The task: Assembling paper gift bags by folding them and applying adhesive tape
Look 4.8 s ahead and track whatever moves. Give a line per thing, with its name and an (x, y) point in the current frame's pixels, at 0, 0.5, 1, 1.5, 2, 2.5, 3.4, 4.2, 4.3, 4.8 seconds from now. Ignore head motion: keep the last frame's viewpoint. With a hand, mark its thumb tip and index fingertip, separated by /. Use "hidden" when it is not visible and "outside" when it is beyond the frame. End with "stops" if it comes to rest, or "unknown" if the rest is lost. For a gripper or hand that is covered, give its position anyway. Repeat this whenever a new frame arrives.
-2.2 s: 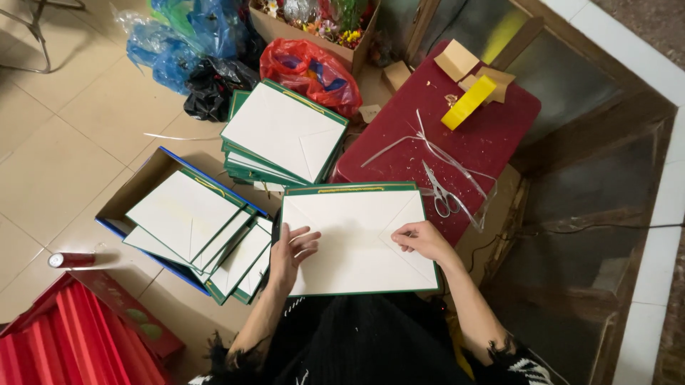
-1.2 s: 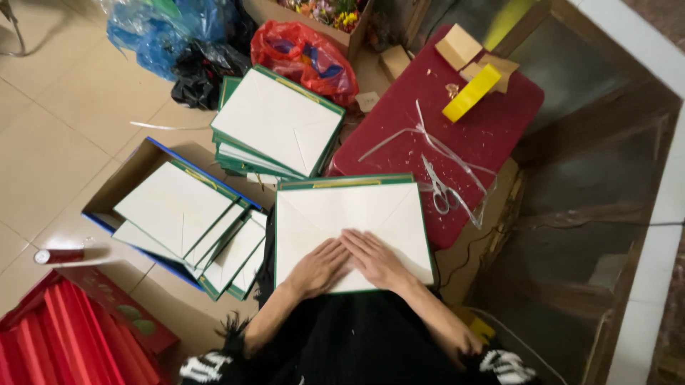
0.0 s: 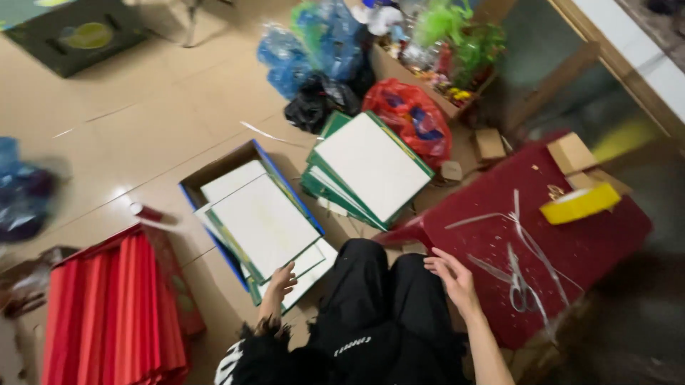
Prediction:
white paper bag with green trim: (372, 168) (372, 168) (372, 168) (372, 168) (372, 168) (382, 173) (439, 262) (435, 275) stops
yellow tape roll: (579, 203) (579, 203) (597, 219) (604, 218) stops
metal scissors: (517, 280) (517, 280) (517, 280) (517, 280) (517, 280) (517, 280) (517, 280) (517, 280) (517, 280) (521, 295)
left hand: (295, 258)/(286, 264) (453, 214)/(445, 201) (580, 242)/(610, 222) (503, 203)/(505, 181) (382, 232)/(382, 202) (378, 231)/(390, 210) (473, 306)/(473, 284) (543, 256)/(561, 233) (585, 243)/(583, 218) (587, 223)/(575, 218)
right hand: (437, 263)/(434, 249) (539, 281)/(543, 274) (579, 259)/(598, 250) (540, 239)/(551, 231) (476, 232)/(481, 221) (474, 234)/(478, 223) (497, 292)/(490, 278) (560, 243)/(599, 240) (566, 262)/(579, 258) (523, 310)/(528, 299)

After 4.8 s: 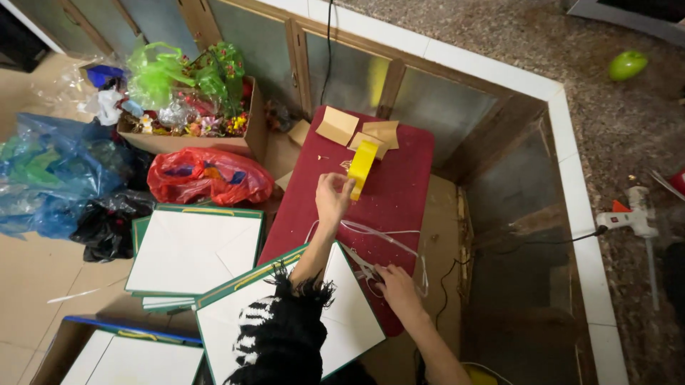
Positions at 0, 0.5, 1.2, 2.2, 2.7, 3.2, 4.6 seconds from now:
yellow tape roll: (362, 168) (362, 182) (381, 172) (367, 178) stops
metal scissors: (367, 271) (399, 236) (381, 187) (345, 251) (340, 244) (339, 233) (341, 239)
clear tape strip: hidden hidden (293, 242) (272, 248) (263, 250) (233, 291) (282, 327)
left hand: (356, 182)/(348, 182) (349, 201)/(347, 205) (232, 288)/(231, 296) (221, 267)/(218, 270) (214, 263)/(214, 262) (192, 289)/(208, 281) (244, 352)/(224, 336)
right hand: (379, 280)/(377, 266) (409, 257)/(407, 240) (383, 192)/(379, 188) (345, 243)/(334, 257) (328, 254)/(334, 249) (341, 241)/(338, 235) (330, 314)/(326, 303)

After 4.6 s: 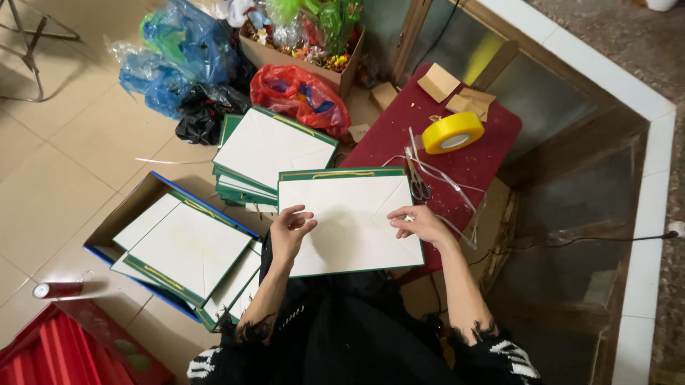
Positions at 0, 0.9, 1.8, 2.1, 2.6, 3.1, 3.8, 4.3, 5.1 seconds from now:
white paper bag with green trim: (349, 221) (348, 221) (327, 212) (217, 191) (192, 233) stops
white paper bag with green trim: (275, 151) (275, 151) (275, 151) (275, 151) (275, 151) (272, 153) (261, 129) (313, 217) (337, 233)
clear tape strip: (351, 219) (344, 224) (325, 219) (222, 200) hidden hidden hidden hidden hidden
left hand: (319, 223)/(305, 207) (304, 221)/(299, 212) (270, 225)/(267, 224) (207, 256)/(197, 259) (249, 253)/(244, 254) (303, 214)/(298, 181) (259, 165)/(263, 149) (375, 252)/(372, 237) (403, 140)/(399, 131)
right hand: (393, 225)/(390, 217) (386, 223)/(388, 218) (390, 229)/(396, 214) (364, 211)/(367, 190) (349, 190)/(352, 173) (343, 173)/(343, 162) (336, 165)/(339, 155) (369, 217)/(361, 199) (415, 189)/(419, 175)

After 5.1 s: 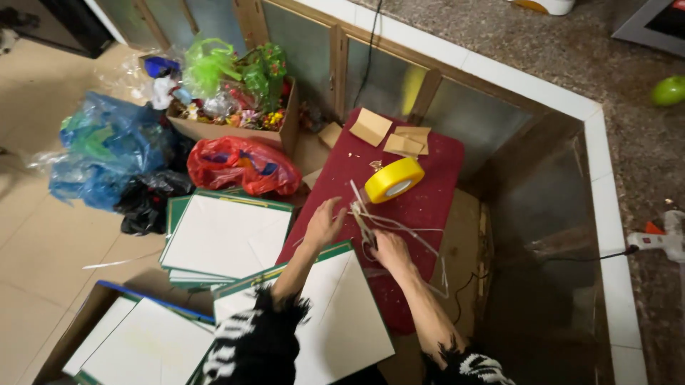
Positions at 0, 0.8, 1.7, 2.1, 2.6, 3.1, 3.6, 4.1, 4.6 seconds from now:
yellow tape roll: (394, 181) (392, 178) (406, 163) (391, 177) stops
metal scissors: (366, 234) (413, 233) (415, 194) (411, 230) (381, 237) (375, 238) stops
clear tape strip: hidden hidden (333, 221) (326, 237) (333, 246) (286, 268) (272, 301) (278, 328) (292, 323)
left hand: (345, 211)/(340, 200) (360, 198)/(355, 197) (294, 249)/(292, 256) (303, 252)/(303, 256) (316, 259)/(313, 260) (281, 272)/(267, 243) (229, 289)/(252, 286) (236, 342)/(223, 322) (248, 341)/(237, 336)
right hand: (373, 251)/(375, 235) (416, 252)/(418, 237) (419, 209)/(420, 197) (408, 229)/(406, 231) (381, 238)/(374, 254) (384, 256)/(384, 238) (273, 353)/(280, 286) (329, 322)/(320, 315) (343, 308)/(343, 298)

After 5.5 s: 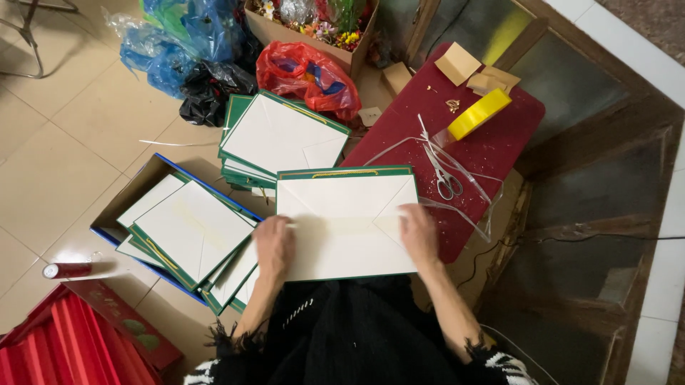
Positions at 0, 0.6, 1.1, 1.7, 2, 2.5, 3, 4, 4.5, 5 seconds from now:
white paper bag with green trim: (348, 224) (340, 223) (221, 174) (189, 226) stops
white paper bag with green trim: (285, 136) (285, 136) (285, 136) (285, 136) (285, 136) (276, 137) (299, 129) (343, 220) stops
yellow tape roll: (478, 114) (478, 114) (478, 114) (478, 114) (478, 114) (478, 114) (478, 114) (478, 114) (478, 114) (472, 101)
metal scissors: (442, 174) (442, 174) (442, 174) (442, 174) (442, 174) (442, 174) (442, 174) (428, 165) (433, 174) (474, 140)
clear tape strip: (346, 226) (343, 226) (222, 190) hidden hidden hidden hidden hidden hidden hidden
left hand: (298, 230)/(295, 219) (298, 240)/(263, 216) (199, 244)/(187, 242) (249, 227)/(243, 227) (294, 192)/(292, 179) (315, 181)/(312, 171) (303, 178)/(306, 154) (400, 178)/(401, 164) (434, 133)/(426, 119) (438, 134)/(433, 143)
right hand: (396, 220)/(395, 208) (405, 234)/(414, 215) (356, 187)/(354, 171) (353, 169)/(355, 159) (343, 163)/(342, 153) (340, 161)/(341, 155) (348, 151)/(340, 142) (436, 184)/(440, 170) (444, 187)/(442, 169) (472, 147)/(477, 134)

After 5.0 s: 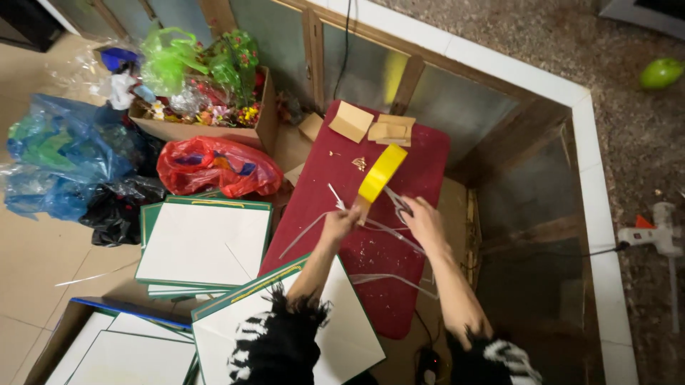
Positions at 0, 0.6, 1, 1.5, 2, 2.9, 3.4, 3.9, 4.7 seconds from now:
yellow tape roll: (382, 173) (398, 177) (402, 182) (385, 189) stops
metal scissors: (399, 204) (398, 199) (404, 222) (371, 257) (365, 245) (367, 256) (370, 265) stops
clear tape strip: hidden (335, 230) (327, 224) (318, 241) (294, 245) (258, 336) (266, 332) (277, 341) (285, 341)
left hand: (361, 212)/(359, 221) (316, 246)/(317, 262) (296, 236)/(292, 245) (289, 248)/(286, 250) (267, 238)/(268, 241) (256, 353)/(240, 299) (234, 373)/(209, 320) (232, 359)/(226, 351) (242, 363)/(224, 351)
right hand: (399, 213)/(399, 199) (395, 205)/(394, 195) (398, 214)/(401, 214) (376, 254)/(364, 264) (357, 258)/(367, 245) (365, 263)/(361, 250) (300, 325)/(295, 310) (327, 324)/(325, 319) (330, 322)/(331, 314)

